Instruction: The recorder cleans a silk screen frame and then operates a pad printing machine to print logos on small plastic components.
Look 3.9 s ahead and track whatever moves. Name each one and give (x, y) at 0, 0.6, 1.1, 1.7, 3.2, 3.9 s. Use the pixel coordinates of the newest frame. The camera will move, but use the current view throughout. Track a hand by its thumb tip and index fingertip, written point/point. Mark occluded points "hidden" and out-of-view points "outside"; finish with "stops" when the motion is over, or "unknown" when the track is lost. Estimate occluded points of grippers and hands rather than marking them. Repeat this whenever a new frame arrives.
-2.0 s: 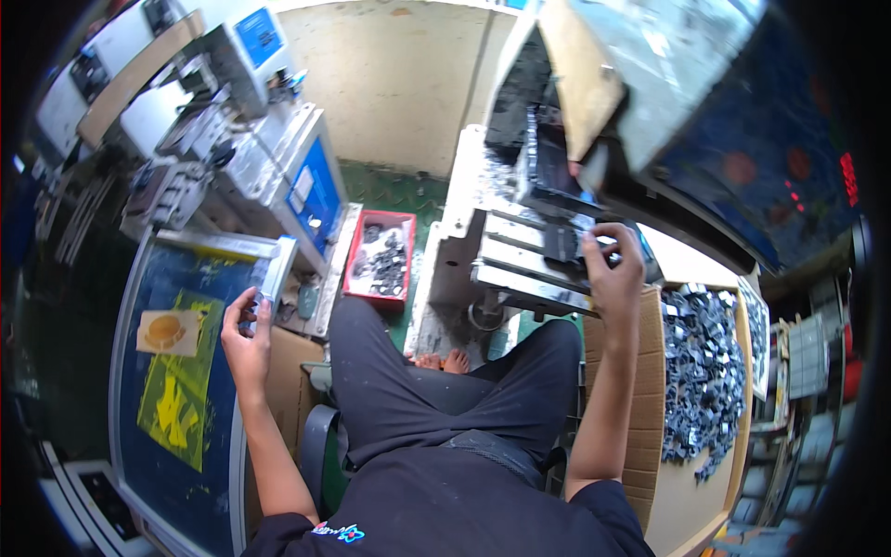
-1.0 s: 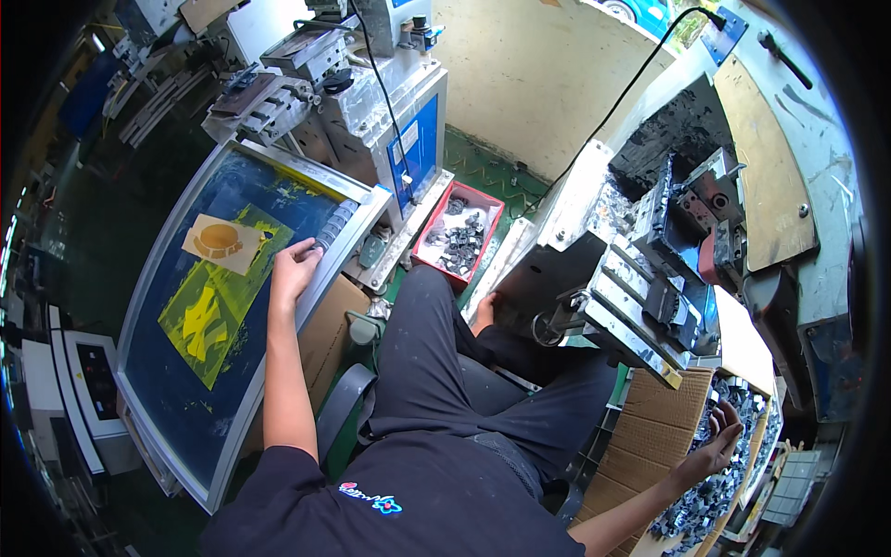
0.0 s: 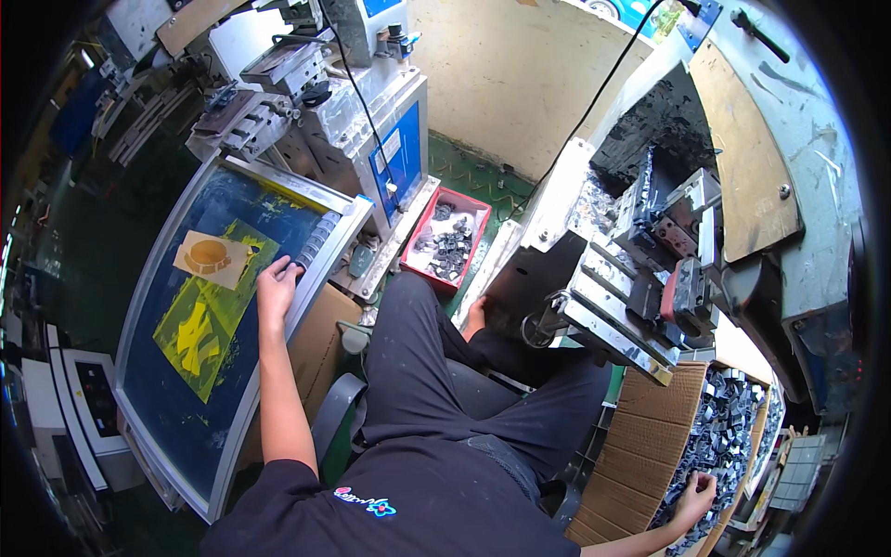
small dark plastic clip: (667, 311) (667, 311) (660, 306) (265, 280) (294, 270) (301, 263)
small dark plastic clip: (703, 482) (692, 359) (646, 301) (669, 301) stops
left hand: (294, 265)/(289, 257) (614, 321)/(620, 288) (650, 318)/(654, 281) (273, 275)/(261, 267) (297, 267)/(295, 257) (273, 265)/(271, 258)
right hand: (694, 474)/(697, 479) (693, 381)/(706, 366) (673, 334)/(683, 319) (670, 324)/(674, 311) (725, 444)/(724, 427) (690, 474)/(688, 476)

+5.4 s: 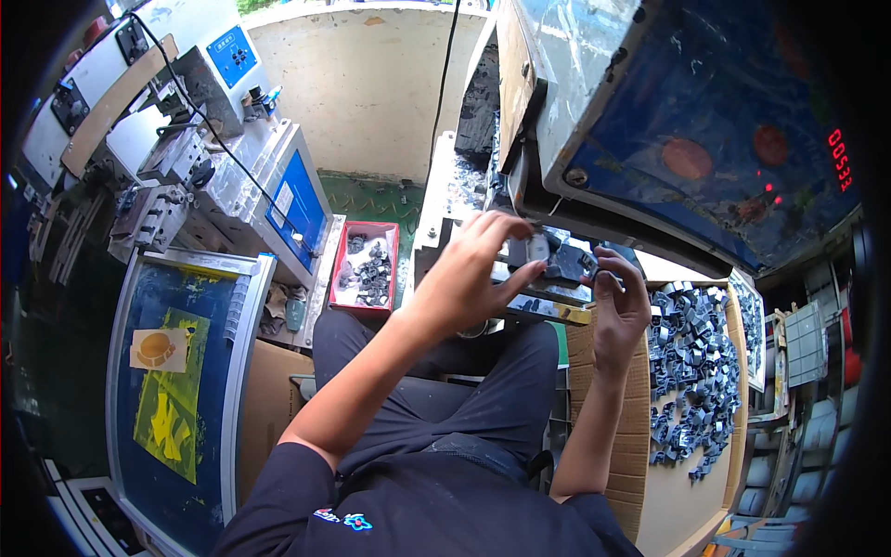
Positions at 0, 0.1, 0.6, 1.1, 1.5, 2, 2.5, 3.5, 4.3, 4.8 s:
small dark plastic clip: (533, 251) (471, 250) (207, 334) (214, 366) (226, 350) (230, 347) stops
small dark plastic clip: (596, 272) (579, 254) (552, 239) (551, 250) (551, 250) (551, 250) (551, 250) (551, 250) (523, 241) (523, 221)
small dark plastic clip: hidden hidden hidden hidden hidden hidden (688, 388) (707, 365) (594, 255) (559, 246)
left hand: (538, 267)/(523, 235) (496, 278)/(483, 243) (211, 336)/(202, 330) (219, 361)/(209, 357) (232, 347)/(227, 341) (226, 347)/(227, 337) (224, 350)/(220, 338) (537, 274)/(527, 235) (539, 245)/(516, 234) (536, 237)/(516, 224)
right hand: (598, 275)/(602, 257) (586, 267)/(591, 251) (559, 264)/(563, 252) (564, 295)/(574, 251) (662, 316)/(666, 279) (698, 350)/(702, 338) (681, 380)/(686, 382) (703, 368)/(704, 358) (581, 244)/(582, 240) (564, 237)/(567, 237)

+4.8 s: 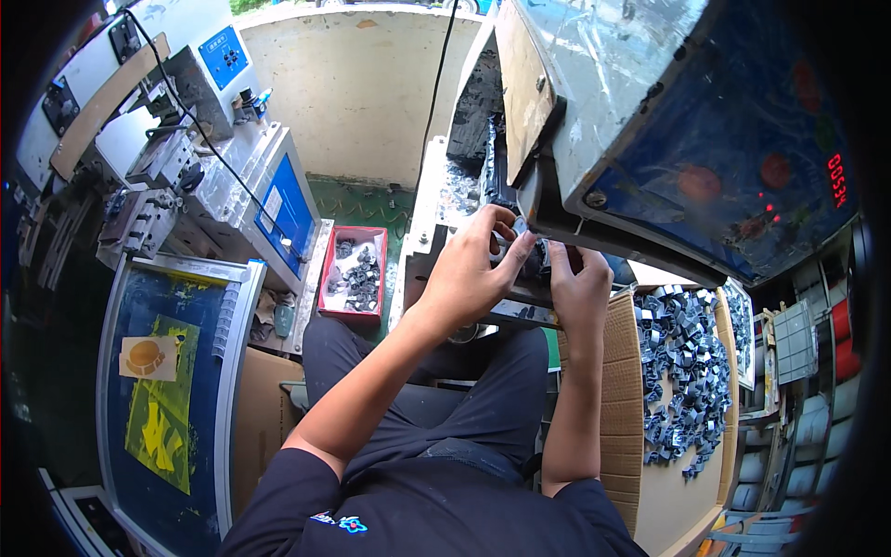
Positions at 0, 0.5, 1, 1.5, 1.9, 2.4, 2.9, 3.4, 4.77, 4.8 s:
small dark plastic clip: (517, 228) (495, 229) (205, 330) (193, 375) (200, 369) (198, 371) (197, 372) (223, 349) stops
left hand: (530, 244)/(509, 230) (496, 244)/(487, 231) (228, 327)/(215, 318) (216, 367)/(207, 362) (216, 364)/(210, 357) (213, 365)/(210, 358) (214, 366)/(212, 359) (180, 314)/(177, 307) (478, 206)/(477, 182) (477, 204)/(475, 179)
right hand: (557, 243)/(559, 243) (551, 248)/(560, 253) (558, 270)/(565, 249) (600, 306)/(598, 282) (664, 334)/(654, 313) (655, 336)/(645, 316) (653, 334)/(640, 317) (664, 343)/(652, 328) (677, 370)/(668, 354) (678, 371)/(669, 355)

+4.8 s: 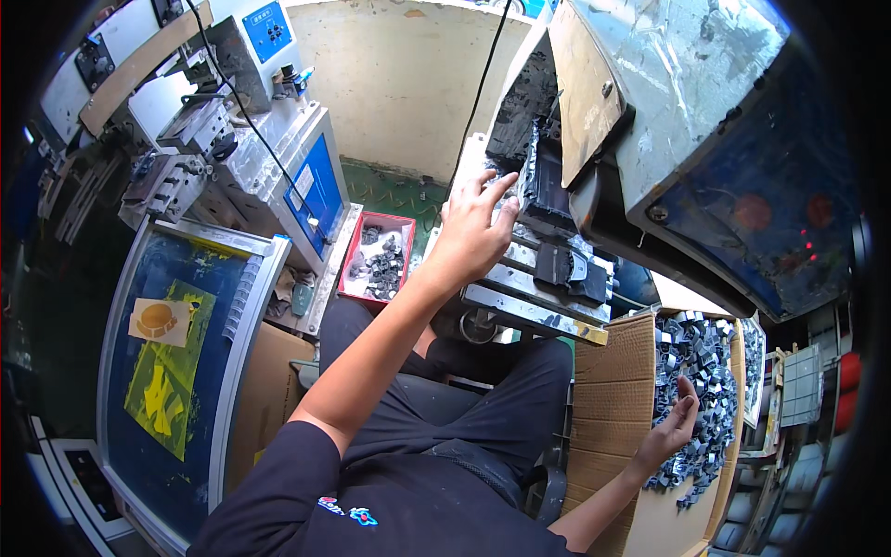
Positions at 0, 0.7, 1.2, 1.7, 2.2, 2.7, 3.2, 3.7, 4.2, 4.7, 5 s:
small dark plastic clip: (578, 269) (578, 269) (578, 269) (578, 269) (578, 269) (578, 269) (578, 269) (577, 271) (361, 274) (191, 345) (215, 352)
small dark plastic clip: hidden hidden hidden hidden hidden (703, 425) (656, 332) (613, 285) (576, 260) (589, 262) (586, 263)
left hand: (515, 205)/(515, 179) (518, 212)/(519, 183) (516, 216)/(520, 192) (516, 217)/(521, 188) (502, 203)/(496, 183) (470, 288)/(469, 264) (535, 289)/(518, 284) (576, 287)/(569, 248) (365, 291)/(354, 253) (198, 344)/(185, 334) (222, 352)/(211, 345)
right hand: (690, 399)/(683, 381) (707, 416)/(702, 401) (706, 424)/(703, 417) (678, 436)/(679, 434) (672, 438)/(679, 433) (698, 423)/(704, 417) (655, 345)/(666, 324) (610, 297)/(625, 276) (571, 276)/(582, 262) (587, 280)/(590, 262) (629, 332)/(631, 295)

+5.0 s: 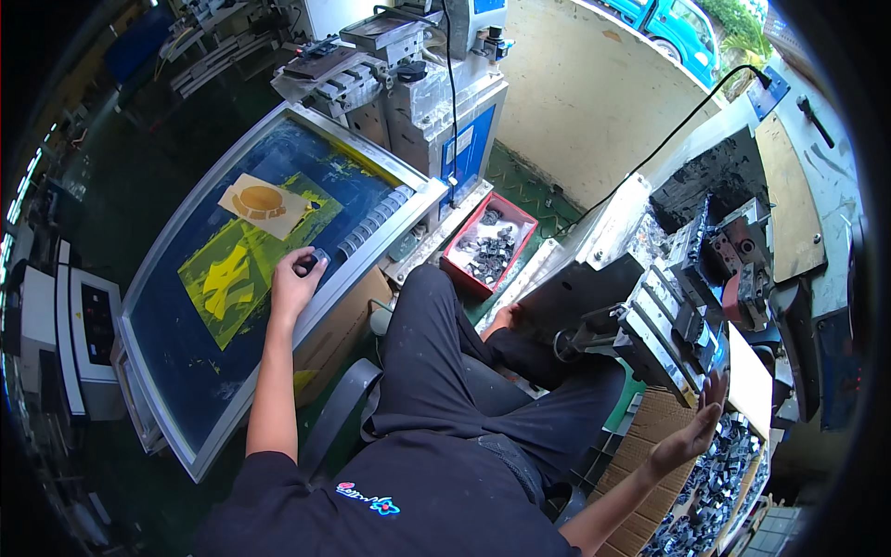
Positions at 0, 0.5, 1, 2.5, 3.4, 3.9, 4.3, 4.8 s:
small dark plastic clip: (315, 260) (330, 261) (329, 261) (336, 257) stops
small dark plastic clip: (704, 336) (704, 336) (704, 336) (696, 333) (329, 234) (315, 268) (326, 267) (331, 262)
small dark plastic clip: hidden hidden (691, 498) (725, 368) (708, 331) stops
left hand: (323, 264)/(312, 252) (333, 259)/(328, 249) (328, 258)/(324, 249) (696, 347)/(695, 311) (330, 240)/(322, 225) (317, 272)/(311, 262) (326, 265)/(323, 259) (321, 266)/(317, 255)
right hand: (713, 404)/(725, 375) (737, 475)/(742, 449) (686, 497)/(694, 492) (717, 377)/(728, 372) (708, 347)/(704, 342) (746, 416)/(744, 390) (743, 453)/(741, 430) (734, 481)/(737, 465)

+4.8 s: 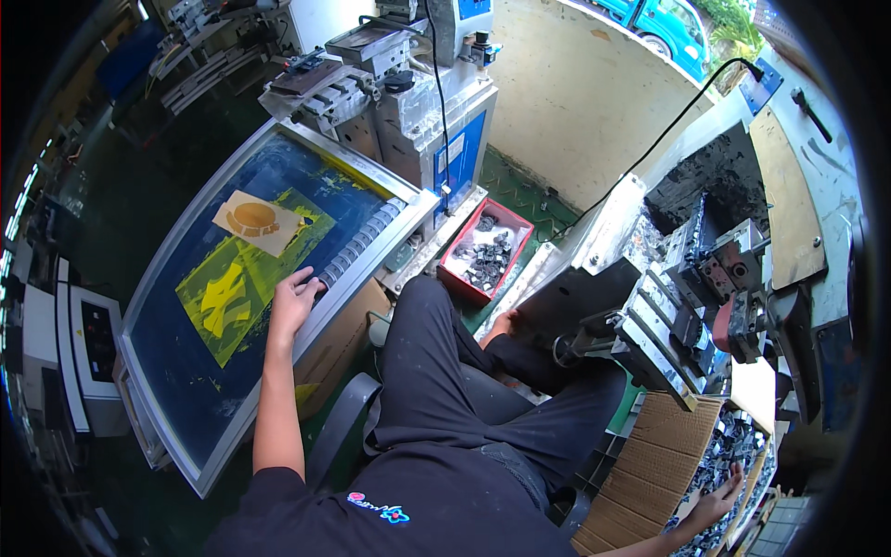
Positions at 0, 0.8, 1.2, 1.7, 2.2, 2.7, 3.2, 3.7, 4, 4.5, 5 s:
small dark plastic clip: (703, 336) (703, 336) (703, 336) (701, 331) (400, 223) (276, 288) (304, 288) (315, 289) stops
small dark plastic clip: hidden hidden (715, 488) (736, 448) (708, 328) (708, 335) stops
small dark plastic clip: hidden hidden hidden hidden hidden hidden hidden hidden hidden (698, 496) (730, 481)
left hand: (316, 280)/(312, 269) (375, 230)/(372, 226) (673, 343)/(686, 314) (696, 347)/(702, 314) (398, 230)/(393, 214) (281, 286)/(271, 278) (309, 291)/(301, 280) (318, 285)/(312, 278) (311, 289)/(308, 280) (298, 290)/(298, 284) (496, 259)/(500, 252)
right hand: (738, 480)/(740, 464) (695, 491)/(700, 489) (707, 496)/(724, 488) (732, 454)/(734, 453) (696, 346)/(706, 341) (709, 354)/(704, 344) (739, 413)/(736, 386) (732, 433)/(725, 408) (724, 462)/(730, 454) (693, 491)/(696, 490) (725, 476)/(734, 472)

